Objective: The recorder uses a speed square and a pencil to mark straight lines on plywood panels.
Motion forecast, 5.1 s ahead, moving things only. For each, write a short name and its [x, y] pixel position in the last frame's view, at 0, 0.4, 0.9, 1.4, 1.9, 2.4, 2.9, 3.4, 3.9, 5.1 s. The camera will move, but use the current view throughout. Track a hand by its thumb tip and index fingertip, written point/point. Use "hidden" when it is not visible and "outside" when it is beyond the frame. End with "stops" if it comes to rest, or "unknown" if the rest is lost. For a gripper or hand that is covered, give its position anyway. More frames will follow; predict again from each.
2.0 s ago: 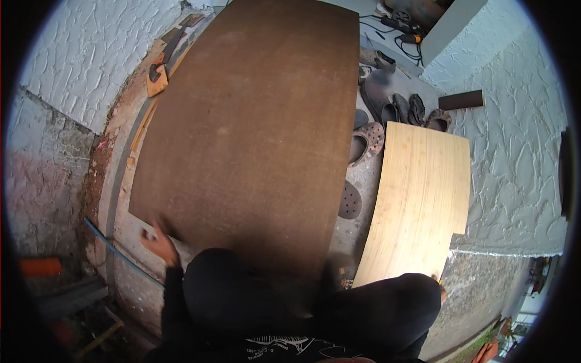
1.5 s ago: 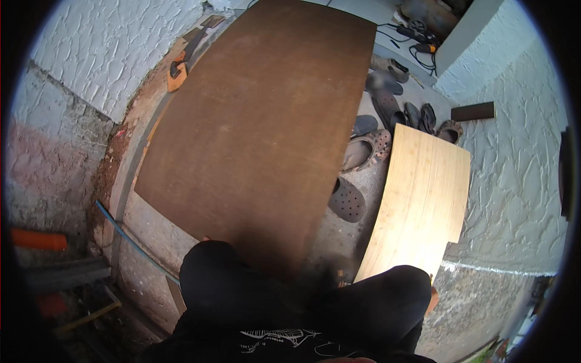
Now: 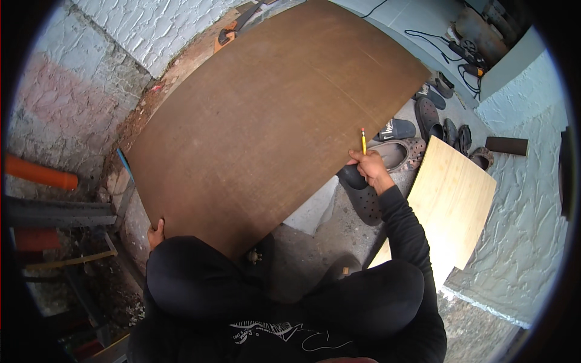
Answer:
large dark brown plywood sheet: [268, 123] [278, 137] [274, 143] [289, 135] [281, 131] stops
light notched plywood panel: [445, 216] [445, 216] [445, 216] [445, 216] [437, 227] [441, 231] [450, 230] [449, 230] stops
yellow pencil: [364, 142] [362, 199] [357, 203] [335, 203] [448, 285] hidden hidden hidden hidden hidden
left hand: [161, 219]/[158, 220] [148, 224]/[146, 225] [142, 214]/[138, 216] [150, 186]/[141, 183] [217, 192]/[218, 182] [231, 192]/[224, 179] [239, 191]/[232, 178] [260, 202]/[257, 186] [260, 203]/[255, 187] [254, 226]/[241, 199]
right hand: [351, 150]/[352, 158] [345, 205]/[345, 216] [342, 211]/[342, 221] [324, 214]/[325, 221] [439, 281]/[445, 288] [435, 286]/[437, 287] [440, 296]/[439, 297] [443, 294]/[442, 303] [443, 294]/[442, 305] [442, 295]/[448, 298]

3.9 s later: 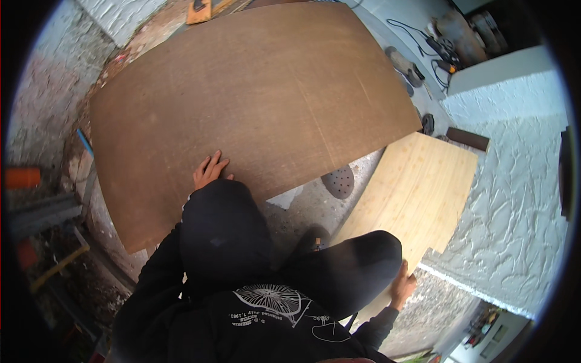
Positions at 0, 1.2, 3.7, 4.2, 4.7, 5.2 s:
light notched plywood panel: [409, 207] [407, 204] [403, 84] [348, 151] [363, 169] [360, 167]
left hand: [231, 179]/[226, 163] [228, 203]/[213, 177] outside [279, 82]/[251, 78] [316, 113]/[310, 100] [282, 134]/[282, 120]
right hand: [406, 262]/[405, 272] [403, 263]/[408, 266] [445, 161]/[435, 146] [329, 193]/[319, 194] [367, 200]/[360, 198] [374, 205]/[366, 204]

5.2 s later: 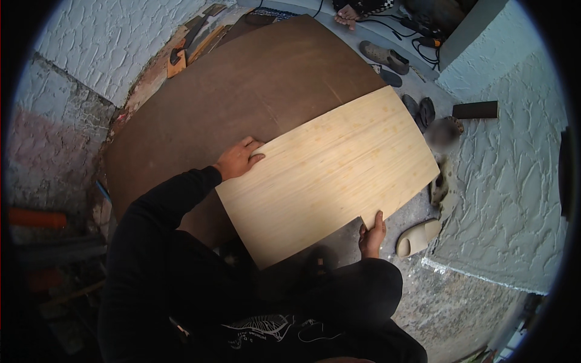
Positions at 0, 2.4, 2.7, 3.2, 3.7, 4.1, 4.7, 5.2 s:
light notched plywood panel: [331, 172] [324, 179] [325, 178] [326, 173] [322, 173] [319, 174] [318, 181] [320, 186]
yellow pencil: hidden [405, 96] [408, 97] [405, 87] [409, 87] [411, 88] [416, 87] [417, 85]
left hand: [263, 158]/[263, 146] [217, 222]/[230, 196] [215, 222]/[224, 199] [218, 222]/[225, 199] [221, 221]/[227, 200] [220, 222]/[227, 201] [220, 218]/[229, 200] [220, 211]/[227, 199]
right hand: [382, 212]/[374, 213] [396, 93]/[403, 96] [398, 95]/[403, 99] [396, 88]/[400, 92] [399, 87]/[400, 88] [400, 87]/[402, 88] [405, 87]/[408, 92] [405, 86]/[406, 91]

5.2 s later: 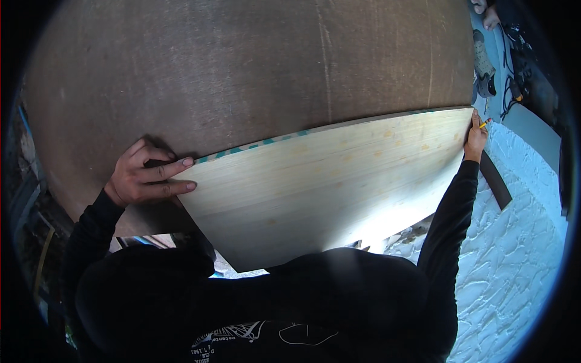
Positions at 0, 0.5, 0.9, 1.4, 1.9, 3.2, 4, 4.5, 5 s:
light notched plywood panel: [331, 186] [331, 182] [328, 183] [329, 185] [327, 185] [339, 181] [354, 177] [345, 179] [338, 180]
left hand: [178, 196]/[192, 185] [179, 190]/[193, 179] [176, 184]/[189, 172] [171, 184]/[186, 177] [170, 184]/[183, 175] [187, 177]/[190, 147] [179, 177]/[180, 148] [185, 175]/[189, 146] [191, 178]/[193, 149]

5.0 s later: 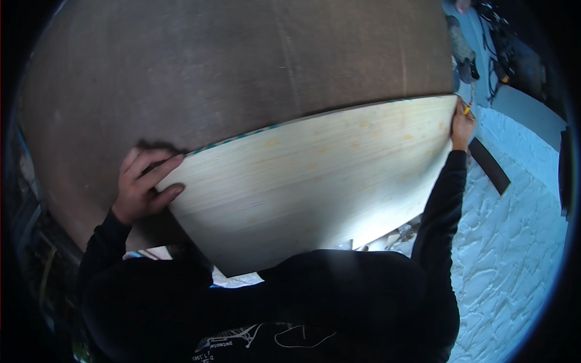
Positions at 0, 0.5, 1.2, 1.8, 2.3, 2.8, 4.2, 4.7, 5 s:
light notched plywood panel: [322, 181] [319, 182] [322, 180] [323, 179] [325, 173] [319, 176] [321, 186] [316, 194] [309, 193]
yellow pencil: [468, 109] [469, 103] [464, 101] [467, 104] [460, 99] [462, 102] [470, 102] [471, 105] [477, 105]
left hand: [179, 187]/[178, 159] [194, 183]/[169, 167] [192, 187]/[183, 180] [184, 209]/[191, 176] [175, 202]/[179, 174] [181, 201]/[184, 174] [186, 215]/[184, 184] [182, 222]/[181, 195] [177, 224]/[175, 193]

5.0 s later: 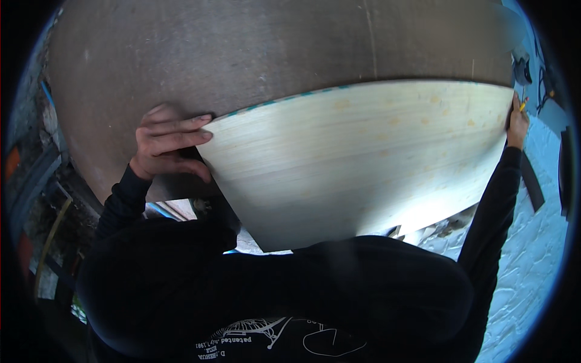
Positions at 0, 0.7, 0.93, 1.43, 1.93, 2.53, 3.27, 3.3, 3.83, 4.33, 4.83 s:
light notched plywood panel: [359, 162] [362, 162] [371, 165] [376, 165] [364, 150] [368, 153] [367, 153] [367, 152] [370, 149] [368, 151] [376, 143]
yellow pencil: [523, 105] [520, 99] [514, 100] [527, 104] [505, 91] [515, 114] stops
left hand: [206, 179]/[208, 140] [217, 171]/[216, 140] [223, 173]/[222, 143] [221, 182]/[246, 144] [208, 160]/[237, 124] [217, 143]/[225, 115] [205, 136]/[215, 121] [205, 135]/[215, 119] [203, 118]/[213, 107] [208, 115]/[218, 104] [200, 115]/[210, 106]
right hand: [512, 104]/[512, 93] [508, 94]/[513, 90] [511, 92]/[515, 95] [518, 99]/[527, 103] [503, 87]/[506, 91] [509, 103]/[508, 106] [510, 104]/[510, 111] [511, 105]/[511, 111] [509, 104]/[509, 108] [511, 103]/[511, 107] [508, 103]/[508, 104]

